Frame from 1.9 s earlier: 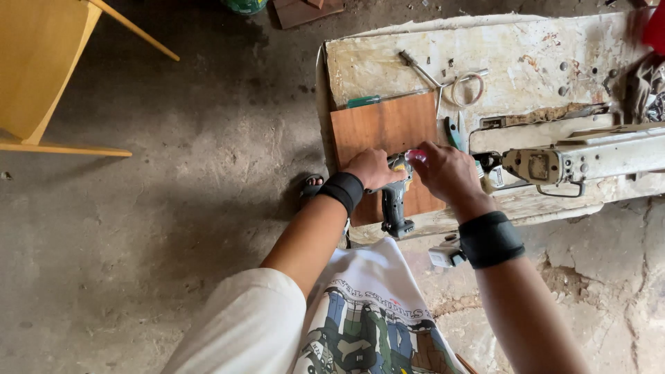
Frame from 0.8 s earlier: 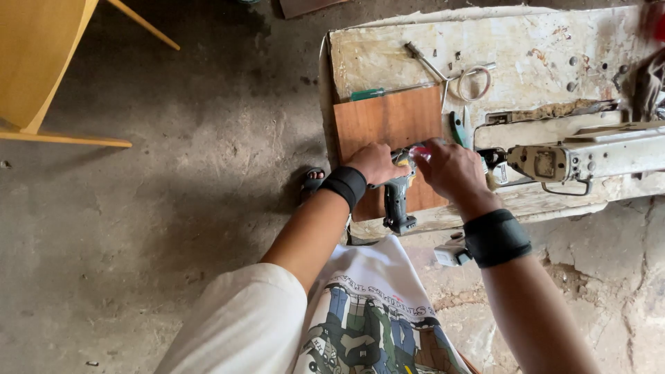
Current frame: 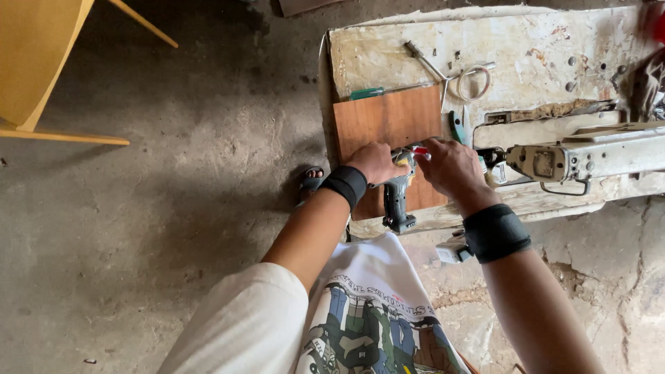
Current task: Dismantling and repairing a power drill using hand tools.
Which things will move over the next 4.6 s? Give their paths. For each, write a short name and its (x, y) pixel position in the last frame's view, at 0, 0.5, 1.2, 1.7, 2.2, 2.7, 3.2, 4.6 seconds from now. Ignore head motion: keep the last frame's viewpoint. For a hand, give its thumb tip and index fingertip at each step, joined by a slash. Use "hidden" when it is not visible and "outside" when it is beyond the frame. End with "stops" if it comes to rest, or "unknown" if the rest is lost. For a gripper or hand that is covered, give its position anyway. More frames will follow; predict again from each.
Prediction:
right hand: (416, 156)/(421, 150) (415, 153)/(419, 146) (418, 155)/(420, 146) (413, 153)/(419, 140) (411, 146)/(425, 149) (406, 147)/(417, 145) (406, 155)/(411, 147) (404, 154)/(412, 150)

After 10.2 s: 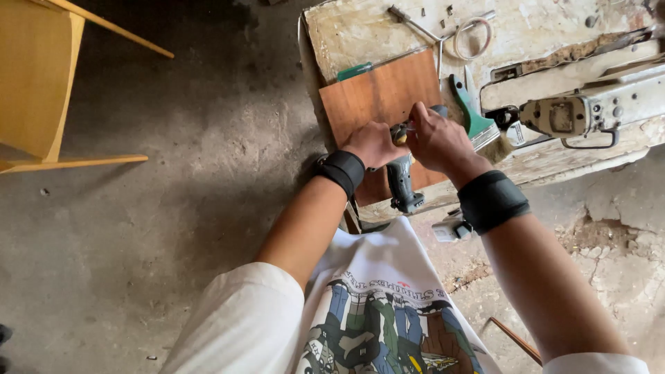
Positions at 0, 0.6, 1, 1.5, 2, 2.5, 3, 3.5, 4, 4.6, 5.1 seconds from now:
grey cordless power drill: (399, 150) (400, 148) (399, 146) (455, 128) (520, 144) (597, 152) outside outside outside (661, 179) (651, 169)
small red-handled screwdriver: (412, 130) (412, 131) (421, 130) (487, 150) (546, 179) (632, 200) outside outside (663, 206) (663, 211) outside
left hand: (407, 153)/(388, 146) (406, 150)/(388, 145) (412, 152)/(387, 146) (460, 154)/(432, 130) (510, 178)/(494, 155) (573, 192)/(576, 164) outside outside (645, 203)/outside (639, 208)/(661, 160) (633, 204)/(635, 166)
right hand: (407, 132)/(416, 123) (405, 131)/(416, 115) (413, 134)/(421, 124) (477, 157)/(487, 136) (534, 188)/(550, 164) (607, 209)/(650, 188) (649, 205)/outside outside (639, 207)/outside (644, 214)/outside outside

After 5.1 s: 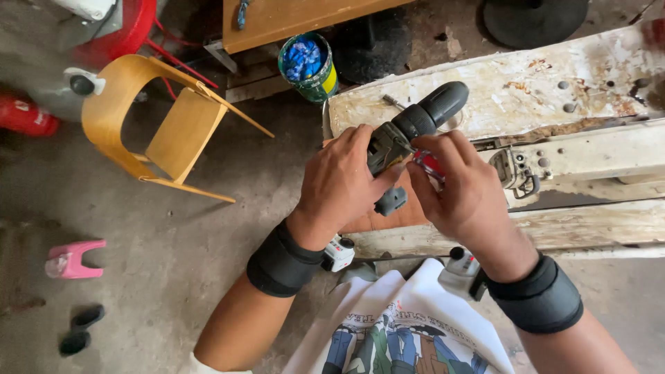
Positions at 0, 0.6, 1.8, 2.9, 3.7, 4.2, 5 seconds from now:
grey cordless power drill: (395, 139) (397, 138) (418, 124) (415, 129) (424, 136) (425, 144) (426, 161)
small red-handled screwdriver: (427, 163) (422, 169) (439, 167) (442, 171) (457, 175) (443, 183) (452, 198)
left hand: (401, 169)/(379, 136) (397, 171)/(379, 135) (416, 160)/(401, 98) (411, 165)/(397, 102) (413, 174)/(411, 110) (417, 180)/(409, 119) (421, 191)/(413, 134)
right hand: (414, 162)/(423, 139) (408, 166)/(419, 148) (430, 166)/(445, 145) (426, 168)/(434, 150) (442, 163)/(443, 166) (434, 179)/(445, 160) (439, 195)/(451, 178)

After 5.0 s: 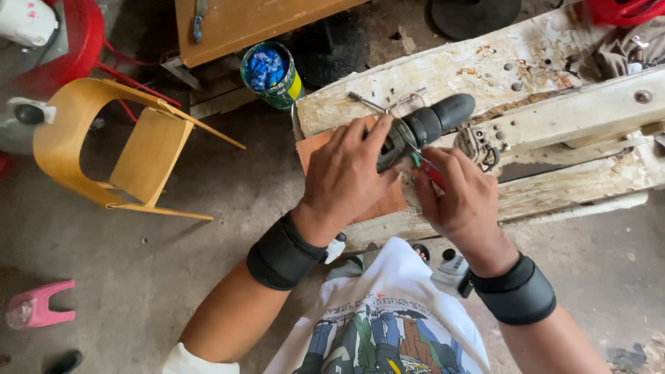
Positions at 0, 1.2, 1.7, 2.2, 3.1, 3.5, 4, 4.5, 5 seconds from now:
grey cordless power drill: (401, 137) (412, 124) (419, 124) (419, 117) (414, 112) (417, 118) (414, 116) (421, 116) (416, 111)
small red-handled screwdriver: (429, 168) (451, 161) (449, 168) (454, 165) (450, 160) (448, 166) (450, 163) (450, 154) (446, 153)
left hand: (400, 167)/(386, 113) (410, 161)/(404, 97) (413, 160)/(411, 94) (417, 153)/(408, 84) (411, 149)/(399, 83) (412, 154)/(399, 93) (414, 153)/(397, 92) (412, 155)/(404, 90) (416, 142)/(401, 84)
right hand: (417, 168)/(425, 149) (438, 153)/(447, 133) (430, 166)/(440, 145) (438, 160)/(453, 135) (441, 151)/(453, 132) (431, 159)/(441, 142) (436, 162)/(464, 132) (446, 153)/(449, 140) (430, 145)/(443, 133)

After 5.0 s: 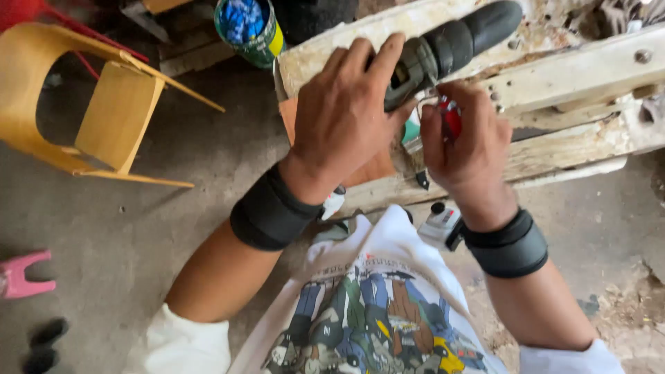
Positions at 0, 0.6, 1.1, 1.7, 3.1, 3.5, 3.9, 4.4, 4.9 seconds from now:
grey cordless power drill: (418, 62) (387, 62) (355, 88) (348, 103) (335, 95) (345, 105) (344, 175) (344, 179) (350, 158)
small red-handled screwdriver: (447, 112) (418, 93) (385, 114) (360, 138) (352, 135) (369, 137) (362, 152) (352, 148) (379, 176)
left hand: (415, 99)/(403, 27) (390, 101)/(371, 42) (356, 116)/(343, 64) (342, 135)/(338, 87) (332, 128)/(322, 73) (340, 136)/(334, 91) (351, 166)/(350, 157) (349, 176)/(335, 164) (363, 172)/(348, 150)
right hand: (430, 103)/(444, 89) (403, 93)/(412, 72) (378, 98)/(392, 82) (350, 133)/(356, 114) (344, 128)/(349, 115) (355, 126)/(367, 117) (355, 151)/(363, 143) (343, 156)/(353, 152) (368, 180)/(371, 171)

